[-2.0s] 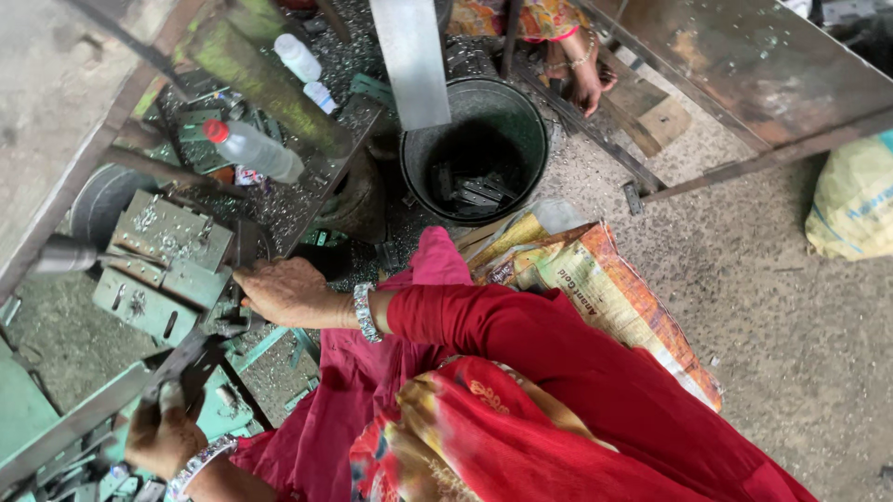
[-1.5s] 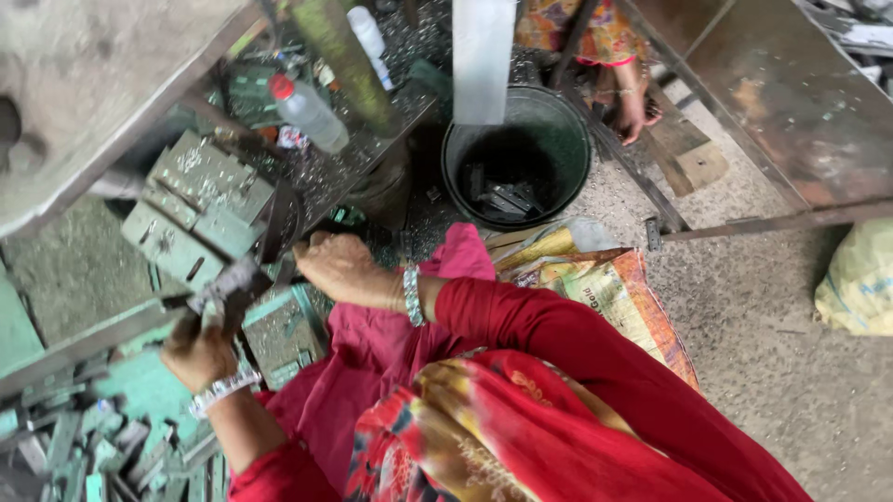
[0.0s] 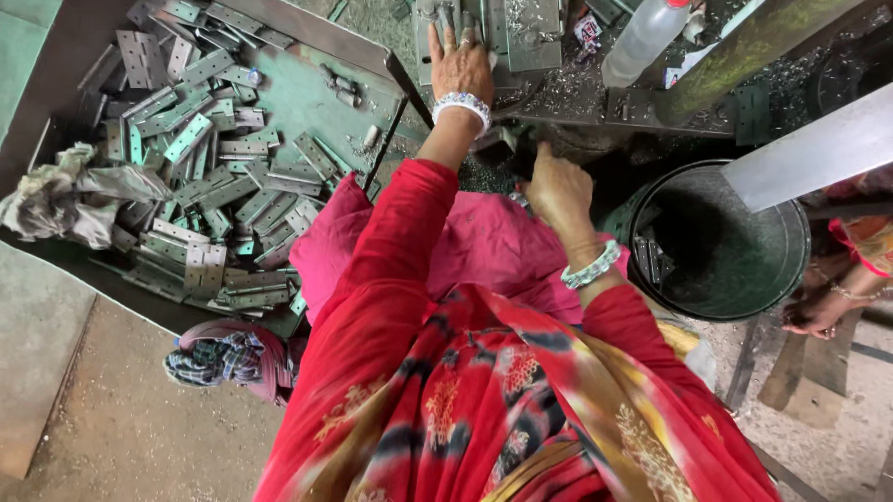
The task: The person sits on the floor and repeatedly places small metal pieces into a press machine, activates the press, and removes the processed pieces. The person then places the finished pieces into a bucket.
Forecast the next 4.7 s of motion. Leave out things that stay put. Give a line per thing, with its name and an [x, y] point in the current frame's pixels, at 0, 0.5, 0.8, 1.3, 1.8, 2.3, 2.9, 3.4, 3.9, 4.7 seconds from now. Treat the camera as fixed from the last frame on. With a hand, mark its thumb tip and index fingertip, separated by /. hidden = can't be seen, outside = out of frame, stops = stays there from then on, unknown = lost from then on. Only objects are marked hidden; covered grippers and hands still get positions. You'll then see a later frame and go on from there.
steel hinge: [458, 25] [459, 27] [451, 21] [494, 52] [495, 50] [526, 46] [493, 37] [523, 47] [449, 45] [448, 42]
bent metal press lever with dark grip: [519, 156] [519, 184] [511, 183] [513, 159] [516, 128] [538, 119] [534, 117] [534, 128] [534, 138] [512, 175]
left hand: [488, 59]/[477, 54] [480, 57]/[467, 36] [477, 58]/[464, 37] [498, 69]/[488, 29] [493, 57]/[485, 44] [518, 88]/[541, 34] [500, 59]/[483, 50] [527, 85]/[533, 37] [466, 83]/[462, 67] [469, 73]/[463, 52]
right hand: [520, 195]/[544, 165] [517, 204]/[540, 175] [513, 208]/[534, 182] [546, 166]/[551, 169] [526, 154]/[533, 155] [533, 148]/[542, 148] [544, 142]/[552, 149] [550, 143]/[556, 149] [529, 154]/[535, 157] [507, 193]/[535, 168]

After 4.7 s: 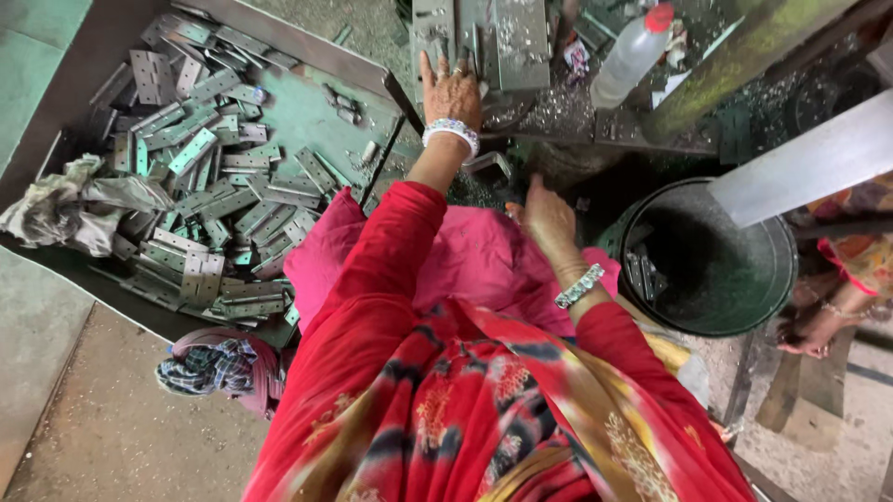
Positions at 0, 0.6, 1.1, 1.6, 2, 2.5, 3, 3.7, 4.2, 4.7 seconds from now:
steel hinge: [455, 53] [458, 31] [454, 27] hidden hidden hidden hidden hidden hidden hidden
steel hinge: hidden hidden hidden hidden hidden [322, 145] [437, 82] [509, 73] [505, 77] [519, 76]
bent metal press lever with dark grip: [512, 183] [514, 175] [514, 193] [510, 159] [496, 147] [509, 120] [507, 114] hidden hidden hidden
left hand: [474, 83]/[469, 63] [473, 72]/[468, 46] [471, 60]/[464, 32] [343, 108]/[340, 110] [325, 174]/[313, 163] [329, 169]/[315, 158] [432, 95]/[428, 83] [495, 85]/[488, 85] [501, 90]/[483, 90] [487, 120]/[477, 88]
right hand: [507, 200]/[535, 177] [511, 204]/[535, 181] [510, 211]/[534, 190] [513, 177]/[534, 153] [505, 142]/[529, 139] [505, 144]/[531, 126] [494, 126]/[520, 85] [512, 114]/[522, 85] [516, 116]/[522, 108] [552, 104]/[544, 91]

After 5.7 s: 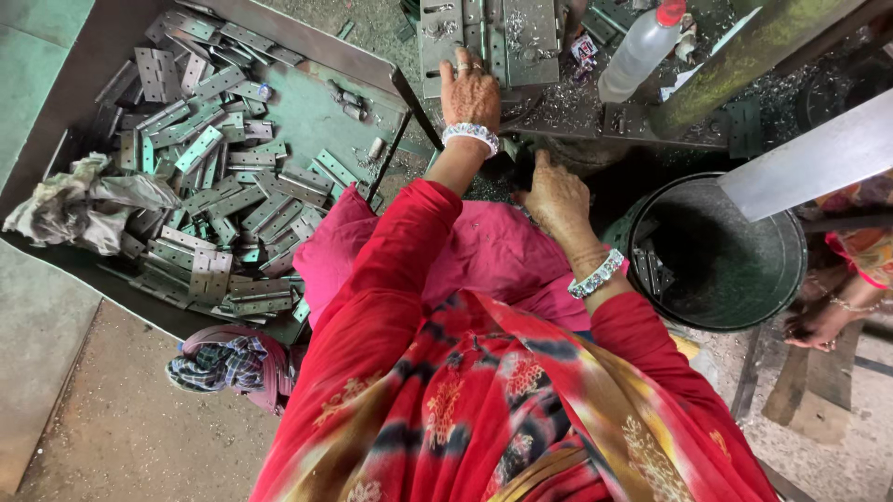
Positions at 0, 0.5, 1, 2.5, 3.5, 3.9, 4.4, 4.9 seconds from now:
steel hinge: [476, 47] [470, 25] [468, 20] [470, 108] [470, 58] [462, 53] [470, 49] [460, 38]
bent metal press lever with dark grip: [522, 163] [526, 153] [522, 176] [514, 163] [520, 162] [521, 197] [524, 181] [519, 173]
left hand: [488, 88]/[480, 79] [481, 70]/[480, 57] [480, 54]/[477, 31] [494, 140]/[476, 114] [504, 83]/[482, 68] [488, 86]/[477, 64] [487, 77]/[478, 50] [489, 75]/[476, 50]
right hand: [517, 197]/[545, 157] [523, 195]/[549, 171] [517, 202]/[546, 176] [518, 187]/[534, 173] [519, 196]/[538, 149] [516, 213]/[543, 184] [515, 201]/[544, 178] [515, 198]/[544, 174]

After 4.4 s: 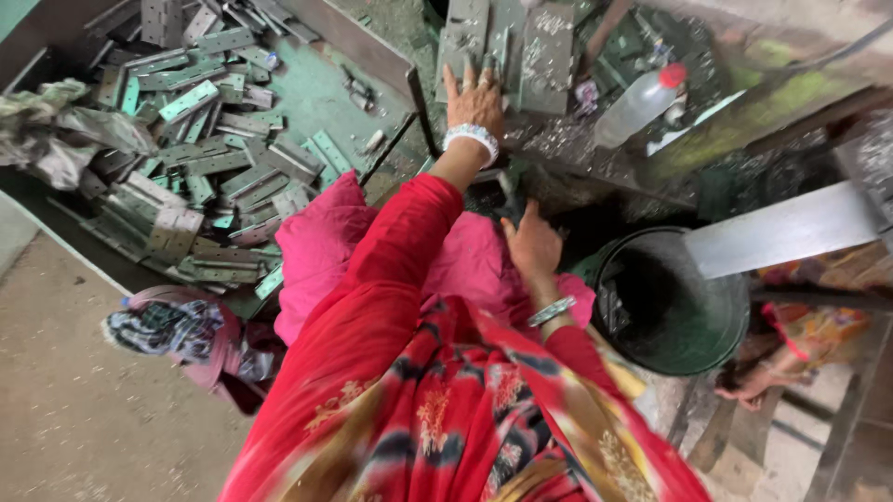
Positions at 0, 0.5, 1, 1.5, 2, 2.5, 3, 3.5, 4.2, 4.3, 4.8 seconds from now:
steel hinge: [486, 67] [479, 55] [475, 64] [477, 46] [483, 34] [470, 59] hidden hidden hidden hidden hidden
steel hinge: hidden hidden hidden hidden hidden hidden hidden hidden [326, 163] [323, 154] [442, 103]
bent metal press lever with dark grip: [512, 199] [508, 191] [502, 207] [503, 195] [509, 192] [500, 207] [528, 178] [529, 173] [524, 171] [523, 173] [525, 163]
left hand: [497, 96]/[492, 70] [499, 94]/[490, 70] [495, 107]/[486, 82] [488, 85]/[489, 57] [490, 77]/[490, 56] [489, 94]/[491, 71] [330, 144]/[306, 121] [342, 142]/[331, 102] [318, 180]/[300, 162] [324, 170]/[301, 159] [419, 134]/[421, 123]
right hand: [501, 216]/[530, 200] [500, 213]/[529, 197] [495, 225]/[526, 207] [497, 215]/[528, 201] [501, 217]/[531, 205] [497, 231]/[525, 212] [539, 181]/[566, 177] [542, 177]/[569, 174] [524, 182]/[546, 182] [523, 183]/[546, 180] [515, 168]/[530, 163]

